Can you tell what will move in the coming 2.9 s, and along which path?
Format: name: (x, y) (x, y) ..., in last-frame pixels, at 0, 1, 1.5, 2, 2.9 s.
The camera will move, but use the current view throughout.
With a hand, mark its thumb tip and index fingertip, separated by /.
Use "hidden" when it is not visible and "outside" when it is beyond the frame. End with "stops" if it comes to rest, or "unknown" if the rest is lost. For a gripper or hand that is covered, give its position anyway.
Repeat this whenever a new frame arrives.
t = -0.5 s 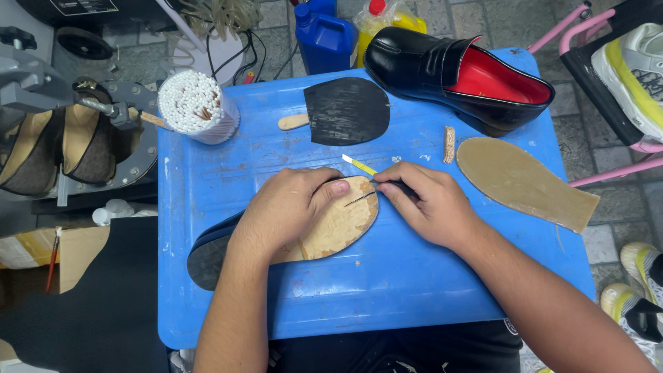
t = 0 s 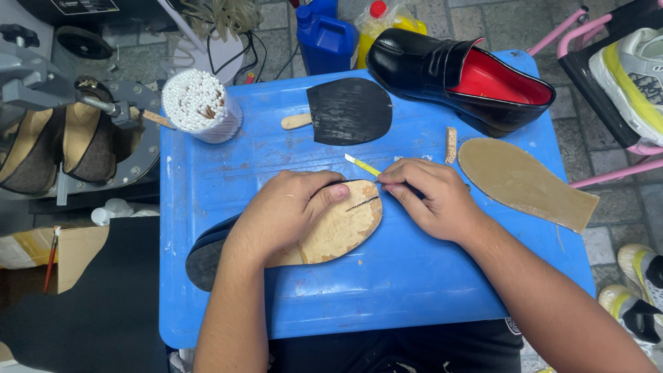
black shoe with exposed tan sole: (302, 236) (304, 240) (305, 245) (305, 240) (305, 220)
left hand: (349, 190)/(345, 184) (349, 197)/(348, 190) (353, 205)/(351, 194) (353, 196)/(349, 189) (362, 177)/(355, 174)
right hand: (390, 187)/(386, 181) (382, 199)/(388, 191) (383, 203)/(396, 202) (396, 196)/(402, 191) (393, 211)/(387, 198)

